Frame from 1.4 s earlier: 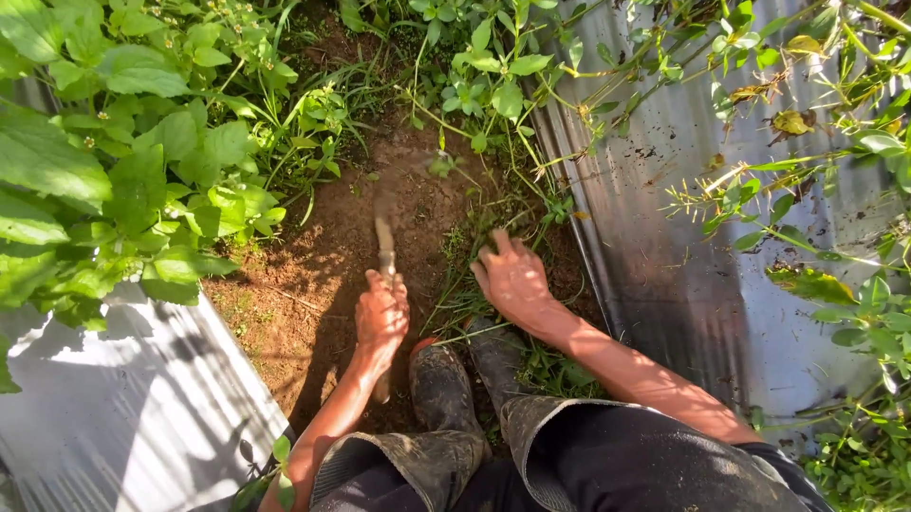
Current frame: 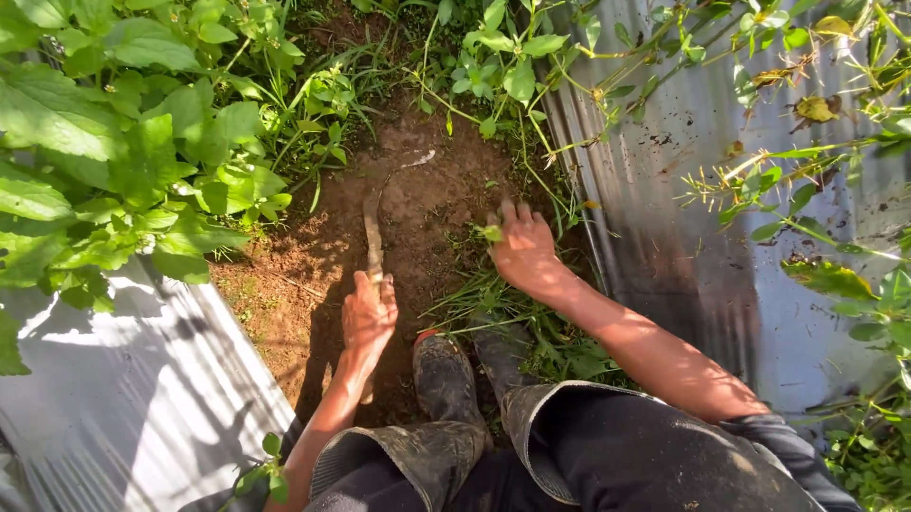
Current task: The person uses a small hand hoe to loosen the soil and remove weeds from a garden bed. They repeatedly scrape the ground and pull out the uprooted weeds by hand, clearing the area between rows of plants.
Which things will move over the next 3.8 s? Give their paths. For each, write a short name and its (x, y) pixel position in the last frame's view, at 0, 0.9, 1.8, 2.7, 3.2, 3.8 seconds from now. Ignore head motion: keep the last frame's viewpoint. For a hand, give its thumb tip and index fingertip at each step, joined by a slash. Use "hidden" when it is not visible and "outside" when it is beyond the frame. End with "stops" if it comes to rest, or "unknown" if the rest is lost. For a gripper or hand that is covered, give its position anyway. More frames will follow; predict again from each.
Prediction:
small hand hoe with curved blade: (373, 232) (411, 234) (375, 234) (375, 305) (344, 297) (368, 297)
bunch of uprooted weeds: (491, 296) (496, 304) (503, 297) (524, 308) stops
left hand: (393, 286)/(385, 283) (386, 261)/(409, 282) (397, 291)/(390, 288) (389, 354)/(378, 363) (378, 343)/(372, 345) (393, 342)/(376, 342)
right hand: (491, 248)/(502, 232) (483, 311)/(500, 262) (517, 275)/(526, 279) (494, 301)/(517, 282) (531, 277)/(535, 274) (520, 270)/(529, 272)

